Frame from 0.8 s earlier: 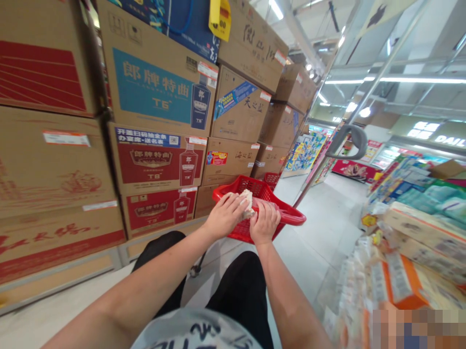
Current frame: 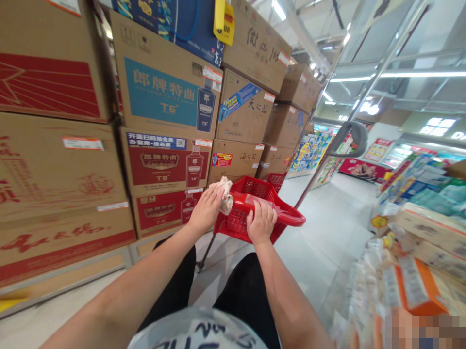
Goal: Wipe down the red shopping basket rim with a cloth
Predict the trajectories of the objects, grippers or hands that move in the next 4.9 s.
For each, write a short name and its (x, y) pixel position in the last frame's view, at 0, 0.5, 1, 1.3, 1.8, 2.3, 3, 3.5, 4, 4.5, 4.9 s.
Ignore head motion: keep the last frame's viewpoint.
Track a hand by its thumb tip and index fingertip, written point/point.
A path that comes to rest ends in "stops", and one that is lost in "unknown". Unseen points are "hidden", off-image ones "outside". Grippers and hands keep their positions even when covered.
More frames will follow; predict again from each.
white cloth: (225, 195) (236, 200) (231, 198) (244, 200) (245, 201) (238, 201) (246, 198) (246, 198) (247, 200) (234, 200) (239, 201)
left hand: (219, 205)/(226, 190) (231, 209)/(240, 197) (227, 204)/(235, 194) (238, 212)/(248, 202) (238, 209)/(246, 199) (234, 207)/(242, 195) (239, 211)/(248, 200) (239, 209)/(248, 198) (240, 210)/(249, 199) (231, 204)/(238, 194) (232, 206)/(242, 195)

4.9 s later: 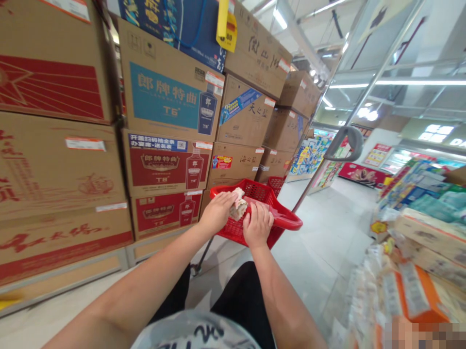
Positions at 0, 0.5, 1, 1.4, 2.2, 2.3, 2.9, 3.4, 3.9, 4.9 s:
white cloth: (238, 204) (236, 203) (241, 201) (246, 201) (239, 202) (236, 204) (238, 215) (258, 196) (245, 201) (250, 202)
left hand: (232, 208)/(241, 198) (230, 208)/(239, 198) (234, 210)/(242, 199) (241, 215)/(249, 203) (232, 199)/(235, 185) (233, 197)/(235, 191) (240, 202)/(237, 205) (237, 201)/(235, 206) (236, 201)/(234, 205) (234, 199)/(232, 204)
right hand: (249, 214)/(252, 203) (249, 215)/(252, 204) (248, 214)/(251, 204) (248, 215)/(252, 204) (238, 212)/(238, 201) (240, 213)/(239, 206) (243, 223)/(240, 212) (260, 207)/(261, 189) (244, 202)/(246, 198) (250, 207)/(248, 201)

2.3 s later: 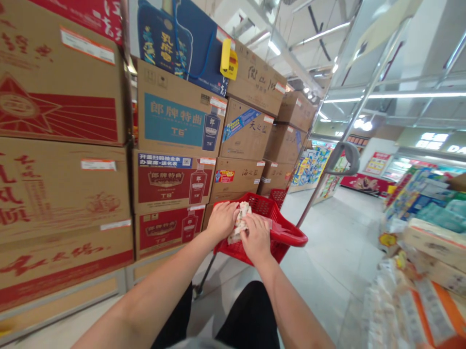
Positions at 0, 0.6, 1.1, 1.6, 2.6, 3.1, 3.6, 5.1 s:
white cloth: (241, 219) (243, 231) (262, 210) (250, 216) (254, 216) (260, 218) (255, 216) (264, 225)
red shopping basket cart: (255, 228) (259, 229) (255, 234) (255, 232) (251, 231) (250, 232) (246, 225) (253, 225)
left hand: (238, 212)/(240, 205) (245, 217)/(242, 220) (242, 217)/(240, 221) (241, 216)/(238, 220) (239, 214)/(236, 220) (238, 213)/(235, 219) (232, 212)/(232, 218) (236, 219)/(237, 221)
right hand: (246, 228)/(244, 221) (248, 239)/(245, 227) (265, 222)/(265, 204) (249, 217)/(251, 213) (255, 222)/(252, 216) (261, 225)/(258, 217) (256, 228)/(252, 218) (261, 231)/(260, 222)

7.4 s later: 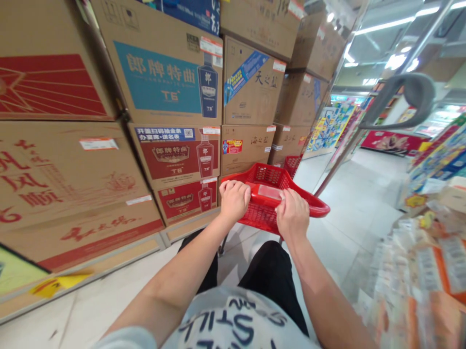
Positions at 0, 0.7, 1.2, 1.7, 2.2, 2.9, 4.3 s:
white cloth: (282, 196) (291, 209) (288, 204) (288, 212) (291, 209) (289, 210) (287, 209)
right hand: (285, 198)/(285, 188) (290, 193)/(291, 194) (293, 198)/(293, 194) (295, 203)/(292, 197) (295, 199)/(294, 200) (296, 201)/(293, 196) (292, 200)/(291, 193)

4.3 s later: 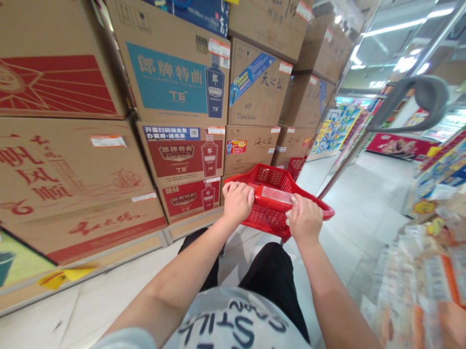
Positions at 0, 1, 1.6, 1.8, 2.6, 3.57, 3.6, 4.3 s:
white cloth: (291, 210) (295, 210) (295, 206) (290, 198) (281, 201) (273, 197) (272, 200) (276, 212)
right hand: (297, 201)/(295, 195) (298, 195)/(298, 198) (298, 199)/(297, 194) (288, 204)/(287, 195) (282, 200)/(282, 192) (274, 196)/(272, 191) (274, 195)/(272, 192) (281, 192)/(281, 197)

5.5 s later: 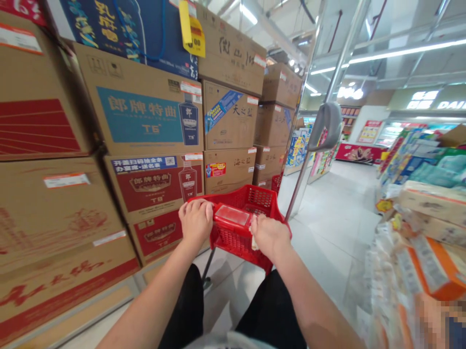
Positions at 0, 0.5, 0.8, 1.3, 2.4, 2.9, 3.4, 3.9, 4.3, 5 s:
white cloth: (254, 236) (241, 239) (226, 235) hidden (244, 238) (248, 231) (253, 225) (252, 228) (254, 231) (249, 223)
red shopping basket cart: (242, 224) (232, 222) (228, 222) (226, 219) (234, 221) (240, 214) (240, 213) (240, 215) (237, 221) (246, 215)
left hand: (213, 207)/(217, 207) (230, 224)/(237, 217) (220, 223)/(228, 213) (254, 248)/(257, 223) (247, 221)/(240, 230) (251, 225)/(244, 229) (250, 230)/(246, 228) (251, 232)/(249, 228) (252, 236)/(253, 229) (247, 218)/(245, 222)
right hand: (253, 221)/(257, 223) (237, 223)/(242, 228) (227, 231)/(230, 227) unknown

